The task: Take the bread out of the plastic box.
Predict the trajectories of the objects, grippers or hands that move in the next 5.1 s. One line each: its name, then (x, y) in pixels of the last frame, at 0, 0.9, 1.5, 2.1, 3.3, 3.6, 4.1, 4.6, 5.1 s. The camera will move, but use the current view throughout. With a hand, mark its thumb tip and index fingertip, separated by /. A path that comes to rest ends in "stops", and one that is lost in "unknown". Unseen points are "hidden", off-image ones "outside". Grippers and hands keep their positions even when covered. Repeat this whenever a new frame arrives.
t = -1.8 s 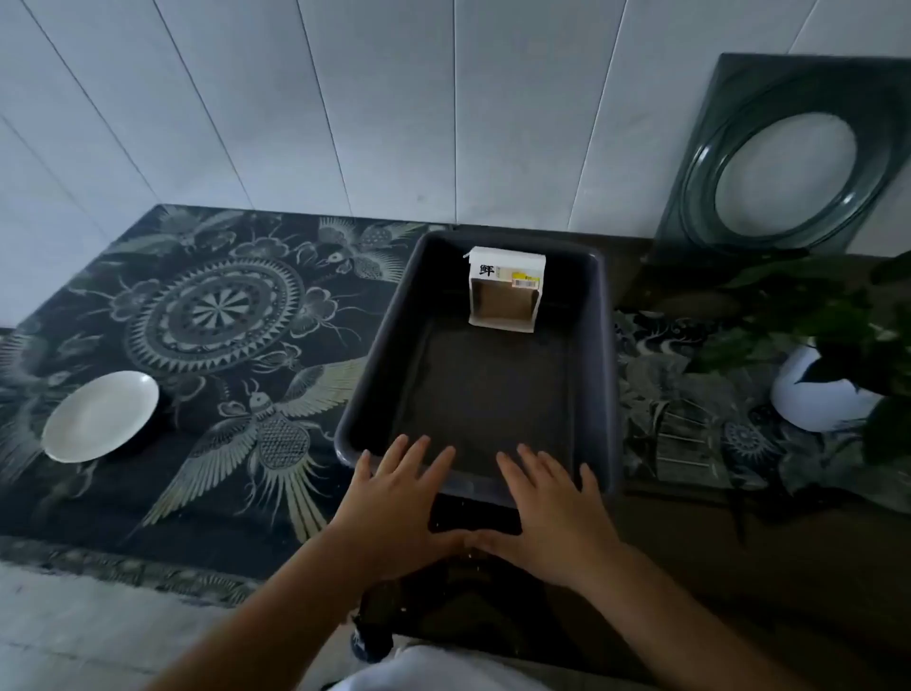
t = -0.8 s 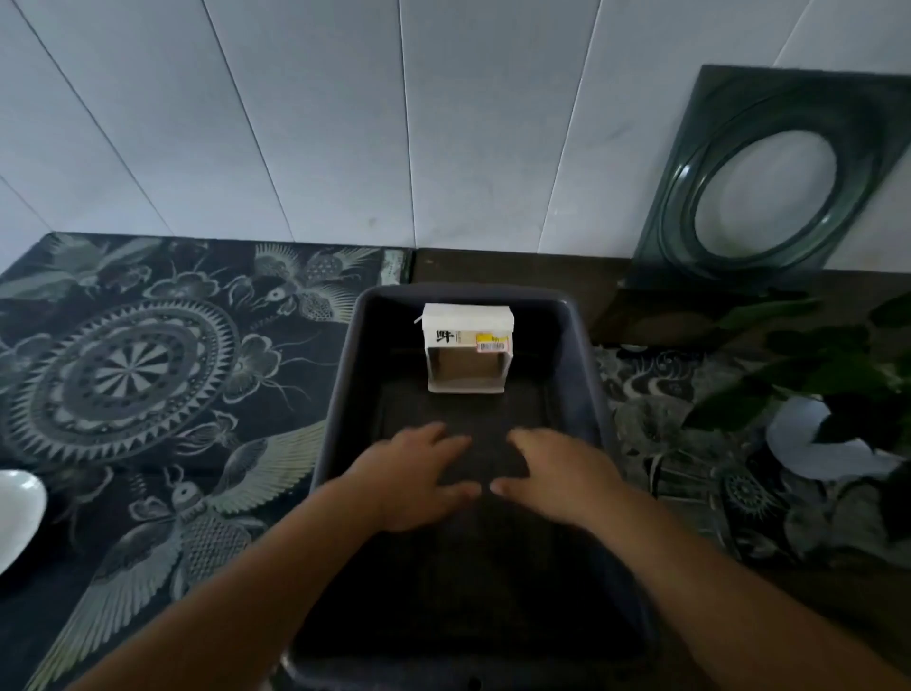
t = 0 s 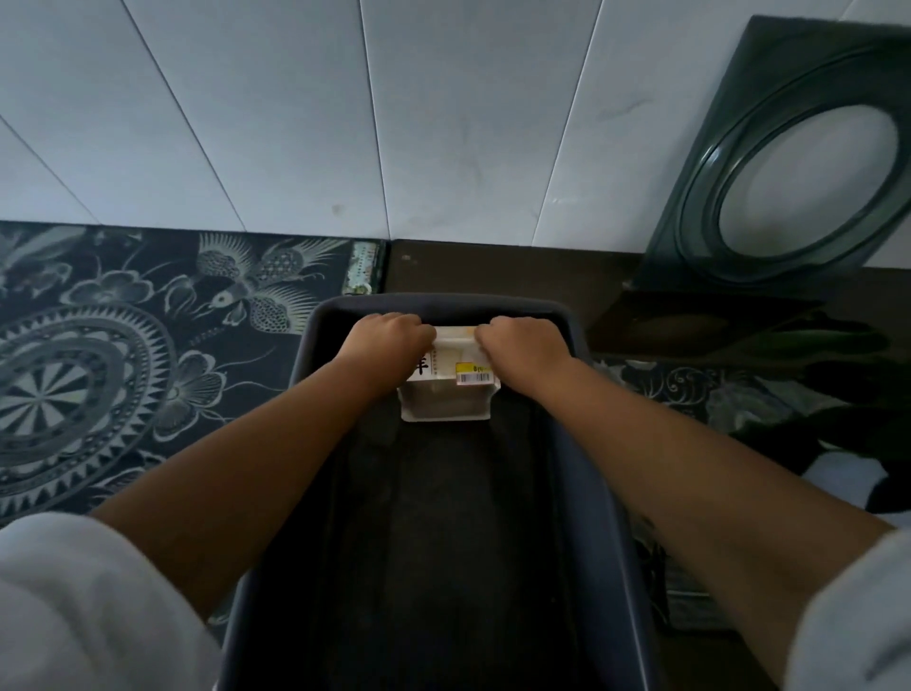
white paper bread bag: (448, 375) outside outside outside outside outside outside outside outside
left hand: (417, 352)/(420, 345) (380, 649)/(406, 618) outside outside outside outside outside outside outside
right hand: (485, 350)/(485, 344) (491, 633)/(502, 637) outside outside outside outside outside (471, 637)/(478, 669) outside/(431, 683)

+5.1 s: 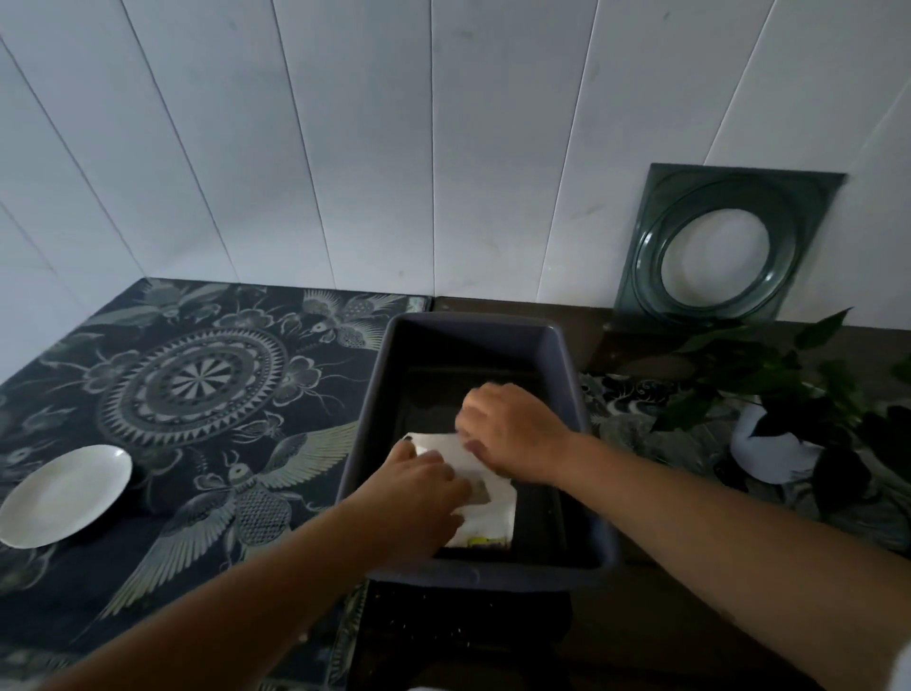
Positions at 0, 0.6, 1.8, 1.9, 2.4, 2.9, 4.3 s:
white paper bread bag: (467, 496) (471, 489) (479, 494) (480, 494) (483, 494) (486, 488) (455, 486)
left hand: (462, 525)/(457, 498) (414, 535)/(415, 499) (394, 532)/(431, 523) (395, 537)/(432, 524) (404, 530)/(439, 513) (436, 494)/(449, 467) (442, 378)/(444, 363)
right hand: (464, 437)/(469, 432) (532, 517)/(522, 492) (435, 517)/(438, 504) (437, 515)/(440, 502) (432, 515)/(438, 500) (423, 505)/(423, 486) (504, 375)/(492, 364)

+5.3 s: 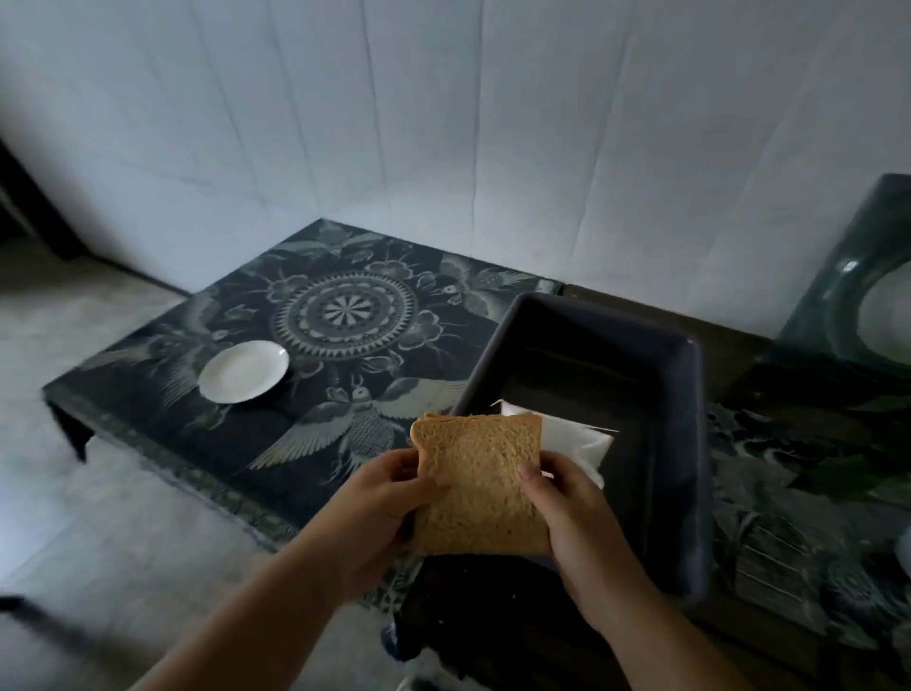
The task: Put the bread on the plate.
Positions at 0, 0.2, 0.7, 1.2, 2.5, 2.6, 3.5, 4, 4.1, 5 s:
stack of brown bread slices: (480, 484) (377, 529) outside outside outside outside (146, 345) (224, 342) (232, 342) (255, 351)
left hand: (449, 485)/(453, 464) (344, 539)/(346, 514) outside outside outside outside (110, 361)/(148, 338) (195, 348)/(225, 332) (206, 349)/(234, 331) (233, 357)/(247, 345)
right hand: (517, 457)/(504, 450) (405, 498)/(408, 489) (73, 663)/(85, 636) outside outside outside (125, 359)/(174, 345) (203, 351)/(253, 346) (216, 352)/(258, 345) (243, 364)/(274, 358)

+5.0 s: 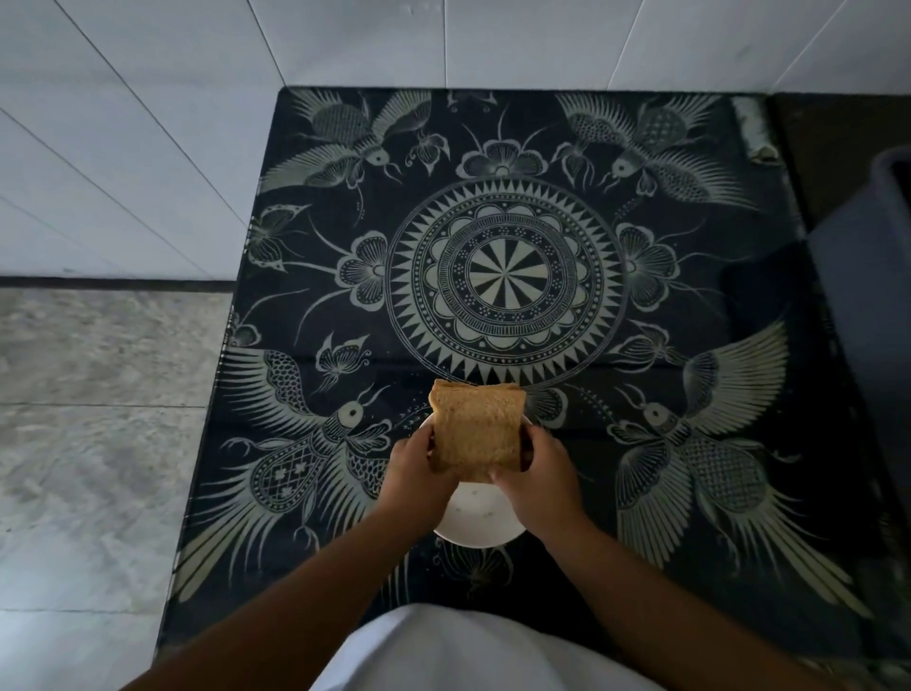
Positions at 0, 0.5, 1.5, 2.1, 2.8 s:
stack of brown bread slices: (477, 430) (478, 442) (479, 463) (479, 470) (478, 462)
left hand: (462, 465)/(441, 421) (458, 486)/(448, 453) (463, 532)/(446, 472) (458, 537)/(450, 501) (467, 530)/(448, 470)
right hand: (488, 466)/(511, 427) (488, 486)/(512, 444) (498, 511)/(512, 472) (496, 532)/(519, 484) (499, 522)/(518, 472)

